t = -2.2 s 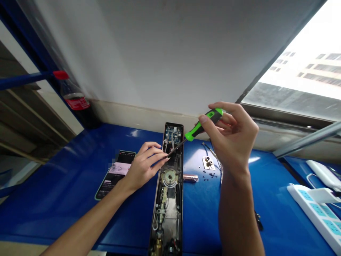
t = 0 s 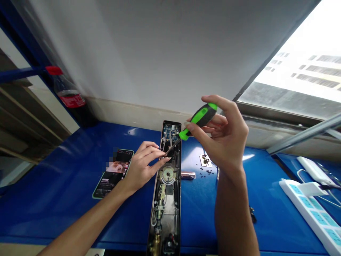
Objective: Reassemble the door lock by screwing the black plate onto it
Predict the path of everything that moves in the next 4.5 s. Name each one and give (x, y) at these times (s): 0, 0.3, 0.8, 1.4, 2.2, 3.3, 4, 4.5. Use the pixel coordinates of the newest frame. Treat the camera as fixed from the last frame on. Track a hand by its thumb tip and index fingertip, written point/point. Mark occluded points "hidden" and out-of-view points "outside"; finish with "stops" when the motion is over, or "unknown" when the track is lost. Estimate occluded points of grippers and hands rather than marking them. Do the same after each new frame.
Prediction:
green and black screwdriver: (193, 127) (203, 128) (194, 131) (193, 133) (196, 135) (193, 130) stops
small black screw: (165, 155) (176, 151) hidden hidden hidden hidden hidden hidden
left hand: (168, 160)/(167, 157) (169, 159)/(169, 149) (167, 158)/(169, 150) (167, 158)/(169, 147) (170, 160)/(171, 147) (170, 159)/(171, 147) (169, 159)/(172, 151) (168, 159)/(174, 156)
right hand: (189, 127)/(201, 99) (196, 131)/(210, 105) (188, 133)/(192, 114) (186, 134)/(186, 117) (200, 129)/(195, 118) (201, 124)/(188, 108) (191, 128)/(190, 115) (192, 127)/(190, 113)

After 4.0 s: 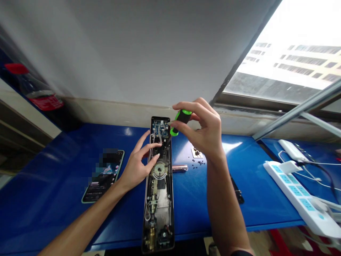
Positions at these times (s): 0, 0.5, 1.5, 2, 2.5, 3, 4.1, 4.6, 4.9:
green and black screwdriver: (178, 125) (177, 125) (178, 124) (180, 122) (179, 124) (180, 125) (181, 129) (183, 128) (186, 130)
left hand: (158, 155)/(161, 147) (158, 155)/(164, 152) (158, 155)/(164, 153) (158, 155)/(163, 155) (158, 155)/(164, 155) (157, 155)/(161, 139) (157, 155)/(163, 142) (158, 155)/(164, 144) (158, 155)/(164, 145)
right hand: (173, 122)/(171, 108) (174, 120)/(171, 106) (180, 118)/(173, 105) (187, 116)/(177, 97) (183, 121)/(173, 101) (177, 123)/(172, 107) (178, 130)/(171, 120) (178, 127)/(172, 115) (186, 131)/(178, 122)

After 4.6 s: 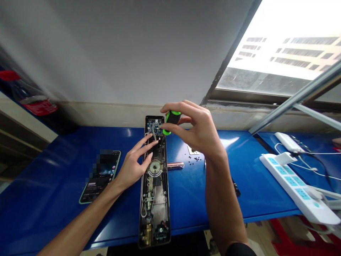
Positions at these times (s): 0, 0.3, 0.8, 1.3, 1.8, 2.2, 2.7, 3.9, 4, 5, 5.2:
green and black screwdriver: (170, 124) (173, 126) (174, 125) (200, 121) (189, 134) (195, 121) (179, 122) (176, 119) (174, 118) (150, 120) (149, 121)
small black screw: hidden hidden hidden hidden hidden (177, 155) (159, 156) (149, 154) (149, 153) hidden hidden
left hand: (152, 153)/(158, 142) (152, 154)/(158, 143) (153, 154)/(160, 144) (159, 162)/(167, 151) (164, 177)/(177, 164) (158, 160)/(163, 153) (159, 161)/(163, 156) (154, 157)/(155, 154) (153, 157)/(153, 154) (153, 155)/(151, 136) (153, 156)/(151, 136)
right hand: (165, 123)/(159, 112) (174, 127)/(165, 118) (170, 125)/(165, 113) (197, 119)/(195, 106) (185, 133)/(184, 129) (190, 114)/(191, 104) (175, 111)/(179, 102) (173, 108)/(180, 98) (169, 111)/(177, 93) (148, 125)/(145, 101) (147, 126)/(142, 104)

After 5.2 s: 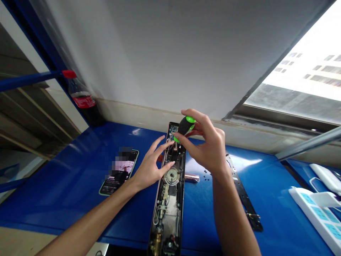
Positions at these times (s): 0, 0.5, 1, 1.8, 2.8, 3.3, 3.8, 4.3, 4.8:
left hand: (171, 162)/(173, 143) (171, 161)/(172, 145) (167, 157)/(171, 145) stops
right hand: (179, 134)/(180, 113) (183, 134)/(178, 112) (182, 132)/(177, 117) (182, 132)/(177, 119) (178, 131)/(178, 118) (181, 130)/(177, 115) (184, 129)/(176, 111) (186, 133)/(175, 112) (184, 133)/(173, 113)

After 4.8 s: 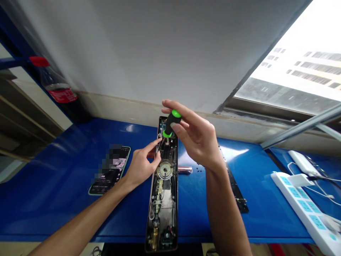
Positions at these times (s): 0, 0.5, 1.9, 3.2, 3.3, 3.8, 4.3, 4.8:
green and black screwdriver: (170, 127) (169, 127) (169, 132) (217, 144) (217, 144) (225, 143) (230, 143) (237, 140)
left hand: (160, 153)/(163, 139) (159, 153)/(162, 139) (160, 153)/(163, 141) (199, 176)/(200, 169) (198, 174)/(198, 167) (199, 163)/(196, 160) (196, 160)/(196, 160) (198, 157)/(197, 159)
right hand: (175, 126)/(163, 104) (175, 126)/(163, 104) (169, 133)/(159, 122) (214, 145)/(213, 136) (215, 145)/(214, 136) (221, 145)/(223, 137) (227, 144)/(230, 136) (233, 142)/(236, 133)

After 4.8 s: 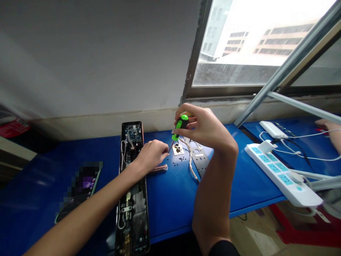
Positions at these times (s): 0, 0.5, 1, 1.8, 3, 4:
green and black screwdriver: (179, 129) (162, 122) (142, 123) (137, 123) (128, 132) (122, 136)
small black screw: (169, 151) (140, 155) (129, 158) (124, 158) hidden hidden
left hand: (167, 153)/(167, 155) (142, 159)/(141, 157) (131, 164)/(128, 161) (126, 162)/(123, 162) (131, 160)/(124, 142) (130, 159)/(124, 143)
right hand: (176, 132)/(177, 123) (157, 119)/(166, 102) (138, 117)/(149, 104) (129, 117)/(144, 105) (123, 133)/(123, 122) (119, 138)/(116, 128)

